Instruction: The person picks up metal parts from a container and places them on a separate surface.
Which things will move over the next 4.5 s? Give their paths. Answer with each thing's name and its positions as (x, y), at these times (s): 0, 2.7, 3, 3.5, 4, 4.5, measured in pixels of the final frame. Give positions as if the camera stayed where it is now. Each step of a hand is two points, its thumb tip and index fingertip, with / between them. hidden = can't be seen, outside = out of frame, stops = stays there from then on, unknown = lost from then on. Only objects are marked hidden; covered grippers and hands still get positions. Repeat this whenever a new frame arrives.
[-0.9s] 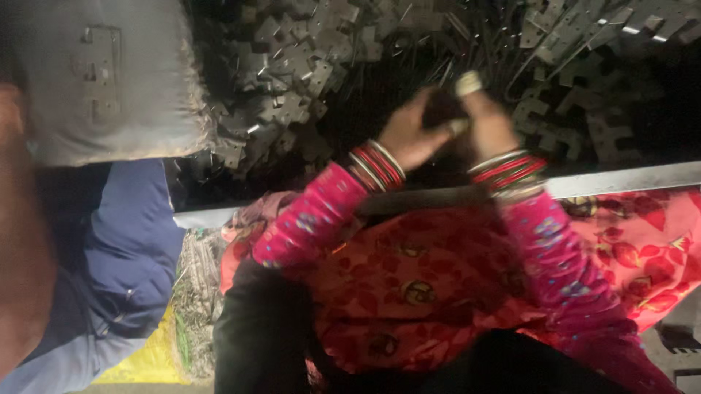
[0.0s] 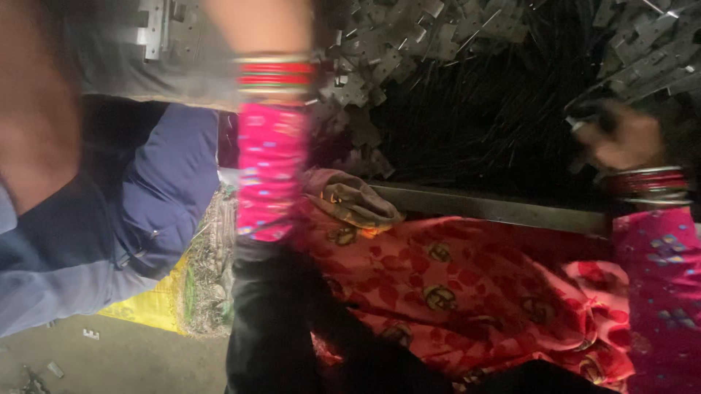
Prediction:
small notched hinge leaf: hidden hidden hidden (432, 48) (445, 68) (491, 89)
long notched hinge leaf: hidden hidden hidden outside (510, 174) (575, 129)
right hand: (577, 137)/(591, 116) (578, 170)/(599, 147) (603, 147)/(617, 134) outside/(662, 120) (514, 185)/(499, 170) (576, 110)/(565, 113)

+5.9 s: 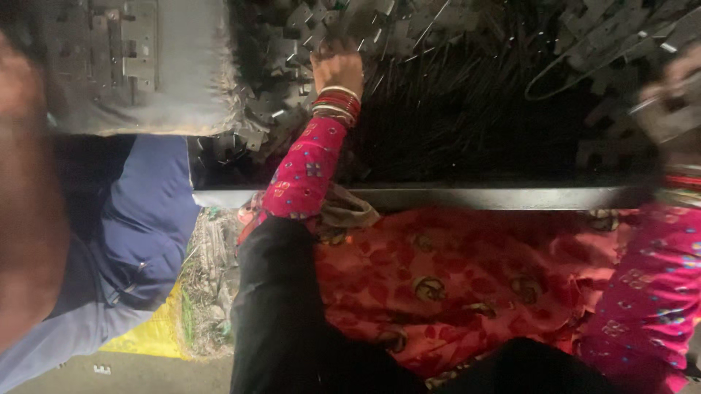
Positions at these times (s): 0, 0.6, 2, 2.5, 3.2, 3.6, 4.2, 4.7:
long notched hinge leaf: (668, 115) (480, 148) hidden (143, 38) (143, 38) (143, 38) hidden hidden
small notched hinge leaf: (348, 33) (416, 26) hidden (119, 37) (119, 37) hidden hidden hidden
long notched hinge leaf: hidden hidden hidden (677, 112) (496, 108) (573, 114) (333, 71) (145, 36)
small notched hinge leaf: hidden hidden hidden (354, 35) (408, 29) (455, 53) (261, 45) (122, 39)
left hand: (354, 69)/(348, 49) (430, 48)/(423, 2) (181, 18)/(164, 30) (364, 73)/(363, 68) (398, 43)/(394, 23) (445, 70)/(446, 46) (175, 12)/outside (321, 53)/(311, 57)
right hand: (622, 99)/(616, 80) (494, 149)/(476, 142) (618, 122)/(650, 92) (616, 111)/(627, 84) (502, 118)/(503, 103) (586, 89)/(564, 84) (573, 125)/(619, 133) (566, 141)/(608, 146)

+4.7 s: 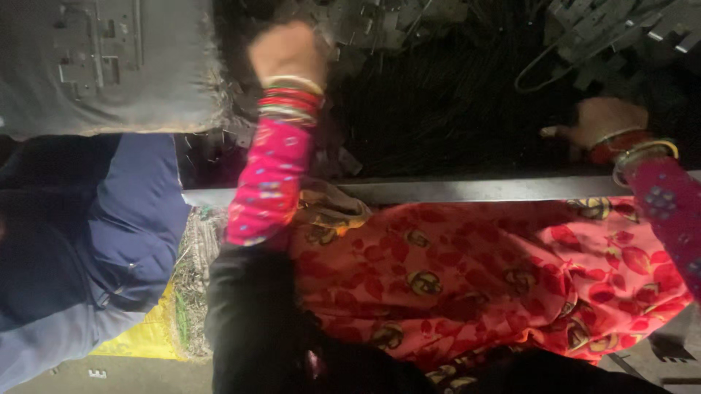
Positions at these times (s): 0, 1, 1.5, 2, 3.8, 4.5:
long notched hinge leaf: hidden (668, 79) (514, 113) (583, 102) hidden (116, 48)
small notched hinge leaf: hidden hidden hidden (363, 45) hidden (95, 49)
small notched hinge leaf: hidden hidden (398, 89) (374, 103) (374, 103) (393, 54)
long notched hinge leaf: hidden hidden hidden hidden (584, 111) (487, 89)
left hand: (306, 51)/(297, 55) (327, 78)/(317, 60) (395, 83)/(388, 71) (358, 11)/(351, 0) (250, 17)/(247, 16) (389, 64)/(377, 57)
right hand: (549, 135)/(589, 140) (566, 100)/(563, 85) (516, 131)/(517, 118) (574, 84)/(559, 76) (582, 120)/(589, 115) (464, 104)/(470, 101)

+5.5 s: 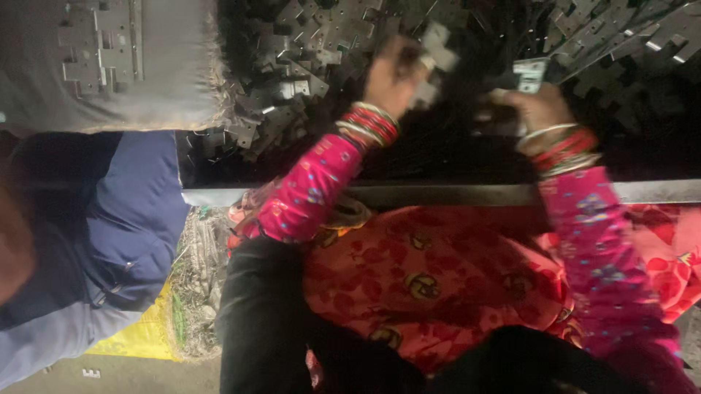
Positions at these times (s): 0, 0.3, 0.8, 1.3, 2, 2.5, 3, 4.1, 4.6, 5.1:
U-shaped metal wire tool: (572, 53) (572, 53) (572, 53) (572, 53) (572, 53) (572, 53) (572, 53) (572, 53) (554, 61) (551, 58)
small notched hinge leaf: (433, 62) (443, 95) hidden hidden hidden hidden hidden hidden hidden hidden
long notched hinge leaf: (524, 93) (472, 107) (315, 82) (118, 50) hidden hidden hidden hidden hidden hidden
long notched hinge leaf: hidden hidden hidden (551, 37) (499, 51) (538, 63) (591, 80) (290, 32) hidden hidden
small notched hinge leaf: hidden hidden hidden hidden (402, 74) (416, 69) (417, 67) (271, 33) hidden hidden
left hand: (426, 67)/(417, 50) (441, 97)/(432, 81) (133, 42)/(120, 40) (304, 42)/(303, 48) (357, 30)/(350, 17) (394, 73)/(410, 42) (411, 81)/(414, 64) (278, 28)/(275, 16) (257, 40)/(253, 38) (192, 39)/(181, 36)
right hand: (499, 90)/(500, 92) (502, 89)/(470, 92) (558, 44)/(578, 29) (537, 56)/(549, 41) (489, 61)/(501, 41) (410, 97)/(421, 88) (606, 37)/(591, 42) (529, 95)/(550, 73) (530, 111)/(544, 72) (521, 105)/(537, 70)

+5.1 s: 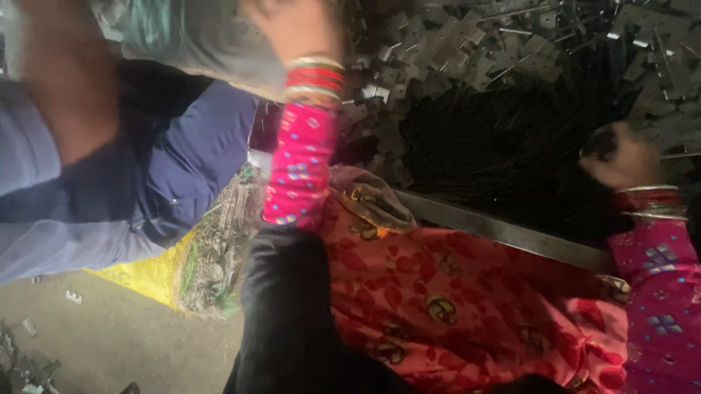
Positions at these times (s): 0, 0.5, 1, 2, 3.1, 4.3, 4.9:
U-shaped metal wire tool: (646, 137) hidden hidden hidden outside outside outside
left hand: (320, 13)/(311, 8) (481, 118)/(496, 96) (505, 181)/(510, 158) (505, 219)/(500, 191) (518, 224)/(511, 189) (522, 227)/(507, 198) (519, 221)/(506, 193)
right hand: (587, 172)/(614, 144) outside outside outside (687, 41)/outside (587, 42)/(630, 29) (564, 73)/(598, 58)

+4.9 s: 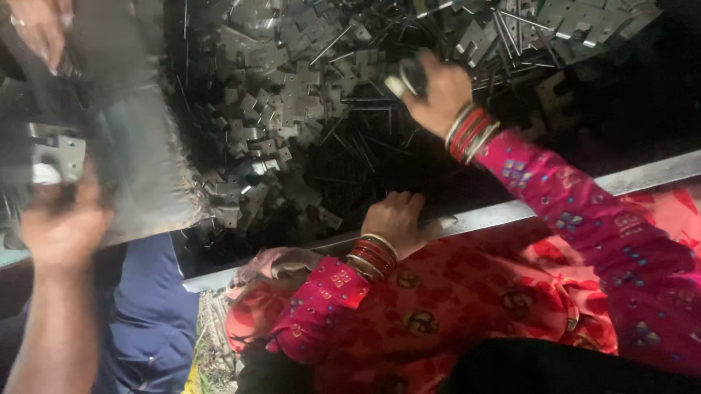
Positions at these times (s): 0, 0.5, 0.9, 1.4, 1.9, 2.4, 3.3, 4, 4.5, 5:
U-shaped metal wire tool: (460, 79) (354, 70) outside (567, 11) (434, 100) outside (458, 100) (516, 96) (426, 176) (383, 211)
left hand: (440, 225)/(417, 205) (439, 221)/(417, 203) (432, 226)/(409, 207) (431, 222)/(406, 207) (426, 204)/(407, 201) (427, 212)/(409, 199) (428, 199)/(410, 200) (433, 197)/(412, 199) (109, 96)/(114, 86) (145, 122)/(131, 102)
right hand: (391, 88)/(407, 62) (294, 61)/(316, 34) (454, 8)/outside (496, 10)/outside (376, 136)/(388, 117) (498, 31)/(518, 14) (394, 134)/(407, 115) (462, 97)/(485, 84) (359, 199)/(368, 173) (344, 292)/(342, 275)

